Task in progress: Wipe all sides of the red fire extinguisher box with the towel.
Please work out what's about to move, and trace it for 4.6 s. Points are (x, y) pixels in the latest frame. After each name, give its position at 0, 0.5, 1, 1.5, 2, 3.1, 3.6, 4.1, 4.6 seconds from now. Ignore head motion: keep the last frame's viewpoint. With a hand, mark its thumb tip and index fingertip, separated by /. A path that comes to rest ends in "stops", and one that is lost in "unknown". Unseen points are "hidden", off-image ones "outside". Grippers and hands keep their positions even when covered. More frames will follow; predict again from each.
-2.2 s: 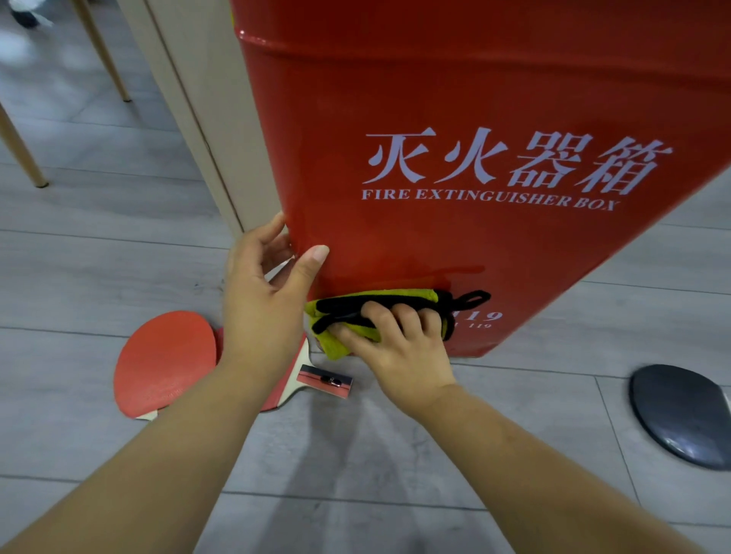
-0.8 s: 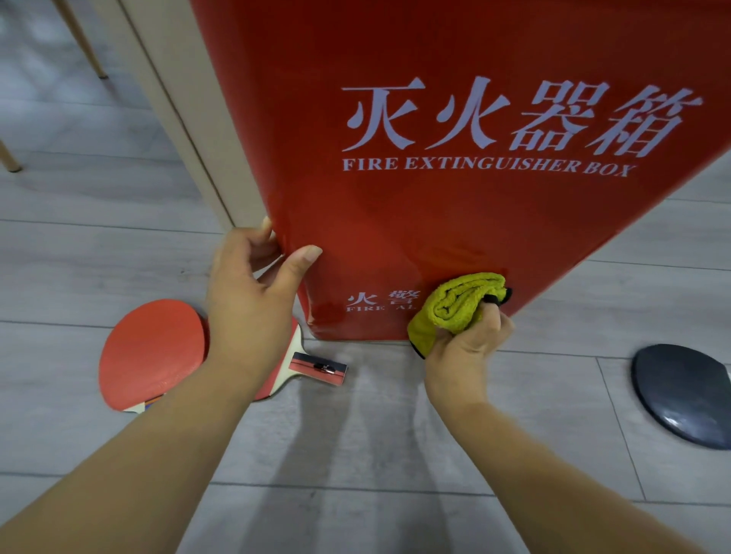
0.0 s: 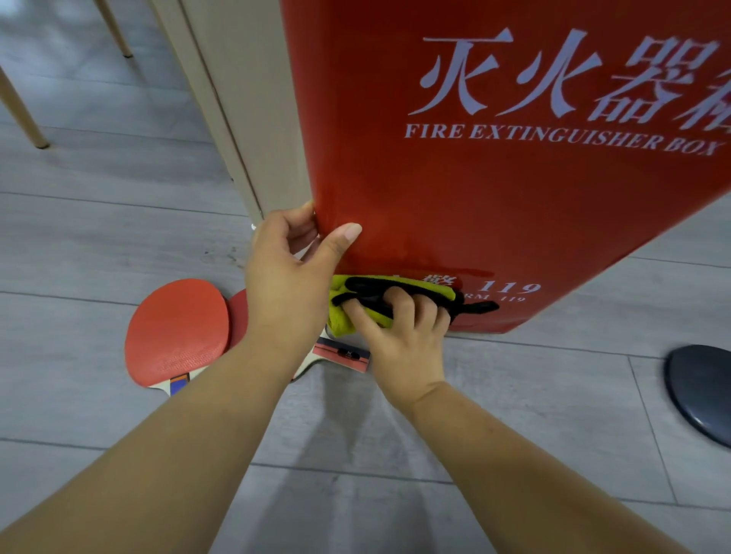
yellow-green towel with black trim: (388, 299) (449, 306) (510, 312) (487, 317) (383, 318) (502, 327) (496, 315) (531, 267) hidden
left hand: (352, 221)/(324, 202) (365, 247)/(328, 225) (369, 247)/(334, 229) (370, 248)/(332, 231) (370, 250)/(336, 236) (368, 248)/(335, 234) (390, 268)/(336, 228) (421, 287)/(425, 265) unknown
right hand: (388, 309)/(358, 293) (450, 338)/(415, 315) (521, 314)/(539, 303) (487, 344)/(508, 314) (384, 324)/(377, 311) (527, 324)/(493, 321) (544, 356)/(519, 307) (599, 314)/(613, 238) unknown

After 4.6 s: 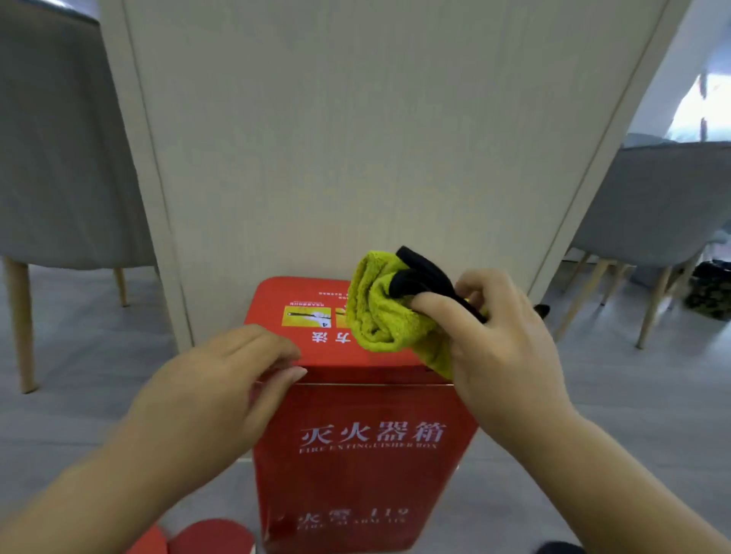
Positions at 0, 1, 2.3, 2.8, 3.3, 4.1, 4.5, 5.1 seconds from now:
red fire extinguisher box: (360, 417) (387, 385) (337, 425) (329, 443) (385, 465) (405, 476) (391, 508) (353, 529)
yellow-green towel with black trim: (405, 306) (372, 319) stops
left hand: (305, 371)/(298, 365) (311, 350)/(277, 331) (248, 330)/(252, 308) (245, 333)/(248, 314) (428, 496)/(337, 419) (515, 528)/(366, 442) outside/(328, 458) outside/(270, 487)
right hand: (437, 324)/(417, 297) (486, 333)/(476, 315) (477, 442)/(482, 398) (469, 435)/(477, 397) (524, 408)/(527, 370) (503, 398)/(495, 353) (497, 451)/(507, 407) (475, 524)/(476, 463)

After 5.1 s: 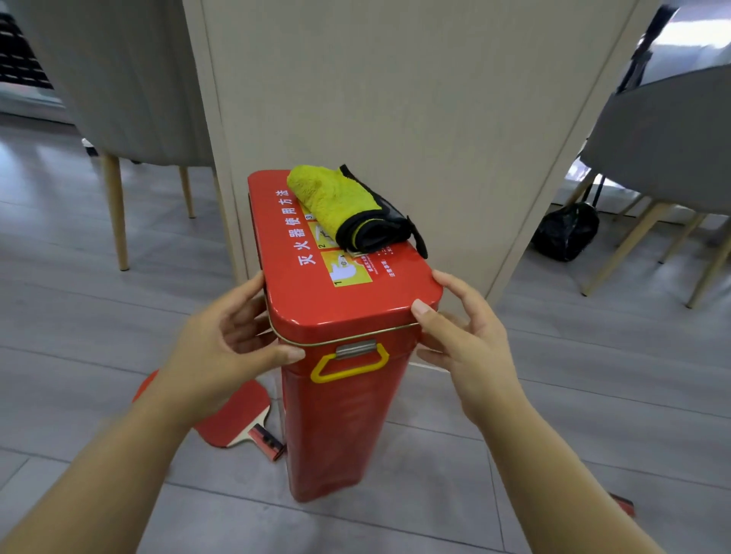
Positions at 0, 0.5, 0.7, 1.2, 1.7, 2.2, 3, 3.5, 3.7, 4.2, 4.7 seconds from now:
yellow-green towel with black trim: (347, 209) (347, 209) (344, 212) (369, 237) (421, 257) (489, 323) (367, 335) (351, 380) (384, 370) (427, 371) (450, 369)
left hand: (305, 367)/(279, 270) (308, 270)/(295, 239) (292, 263)/(294, 242) (299, 276)/(281, 246) (291, 276)/(294, 259) (297, 313)/(305, 285) (284, 329)/(295, 298) (271, 330)/(290, 295) (269, 328)/(283, 287) (339, 384)/(307, 302) (337, 372)/(297, 302)
right hand: (415, 305)/(426, 272) (369, 187)/(381, 181) (339, 183)/(364, 176) (349, 235)/(367, 223) (418, 259)/(431, 213) (474, 334)/(520, 293) (358, 375)/(368, 331) (332, 402)/(300, 387) (385, 388)/(350, 373) (457, 418)/(418, 372) (485, 418)/(453, 365)

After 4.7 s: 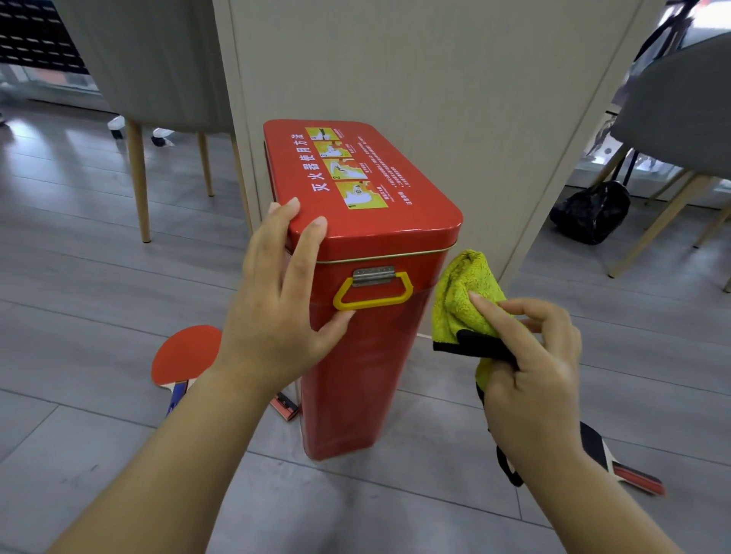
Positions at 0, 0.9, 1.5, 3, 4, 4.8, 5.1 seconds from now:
yellow-green towel with black trim: (471, 308) (410, 309) (316, 339) (379, 371) (337, 407) (373, 400) (368, 426)
left hand: (353, 299)/(313, 220) (346, 259)/(321, 221) (336, 257)/(321, 217) (323, 309)/(295, 264) (322, 329)/(291, 272) (325, 356)/(289, 304) (325, 357)/(290, 305)
right hand: (507, 354)/(474, 295) (430, 349)/(413, 291) (316, 353)/(297, 330) (374, 372)/(345, 369) (323, 412)/(311, 406) (389, 389)/(366, 383) (399, 416)/(364, 409)

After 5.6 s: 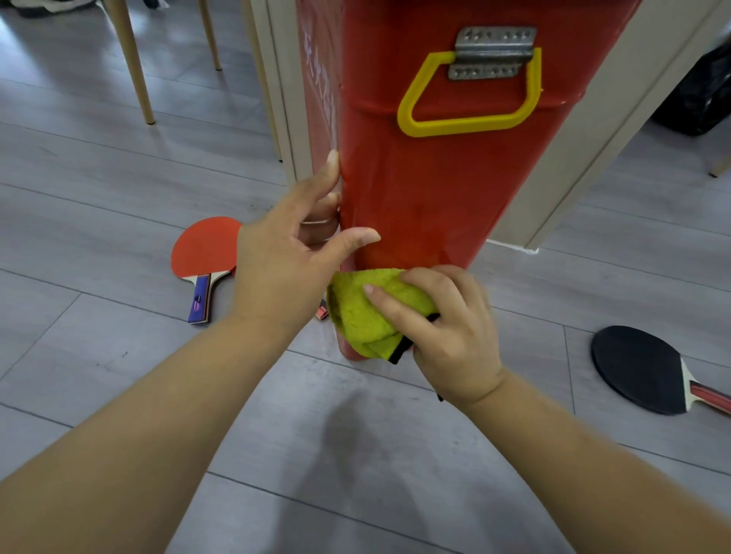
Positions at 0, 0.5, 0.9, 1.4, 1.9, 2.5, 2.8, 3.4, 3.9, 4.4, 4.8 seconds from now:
yellow-green towel with black trim: (380, 311) (366, 330) (376, 339) (435, 314) (410, 348) (367, 351) (370, 367) (410, 355) (410, 376) (451, 410) (647, 86)
left hand: (379, 229)/(333, 146) (375, 230)/(333, 148) (371, 244)/(322, 172) (378, 269)/(340, 219) (376, 267)/(346, 223) (374, 264)/(339, 220) (374, 266)/(339, 219) (373, 267)/(340, 223) (363, 274)/(344, 227) (367, 350)/(364, 350) outside/(329, 70)
right hand: (398, 288)/(375, 272) (366, 338)/(336, 316) (367, 342)/(345, 333) (439, 303)/(419, 295) (402, 355)/(410, 330) (371, 342)/(356, 326) (369, 360)/(359, 350) (411, 343)/(407, 332) (436, 376)/(409, 354) (483, 384)/(430, 366) outside/(641, 32)

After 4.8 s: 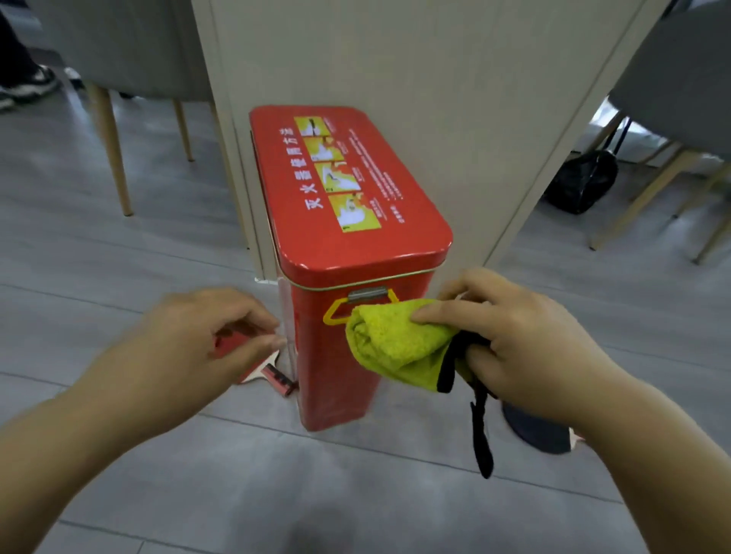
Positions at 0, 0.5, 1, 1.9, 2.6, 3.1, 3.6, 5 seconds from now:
red fire extinguisher box: (345, 263) (345, 263) (345, 263) (332, 276) (376, 313) (384, 303) (382, 303) (405, 267)
yellow-green towel with black trim: (409, 345) (361, 134) (328, 129) (449, 192) stops
left hand: (289, 344)/(283, 342) (317, 250)/(312, 226) (315, 240)/(314, 217) (258, 233)/(258, 198) (290, 242)/(301, 224) (330, 289)/(288, 245) (418, 336)/(377, 297) (332, 205)/(316, 183)
right hand: (469, 336)/(412, 314) (412, 105)/(359, 89) (380, 164)/(374, 121) (393, 211)/(400, 219) (434, 296)/(467, 303) (542, 175)/(541, 191) (482, 189)/(469, 166) (541, 203)/(549, 185)

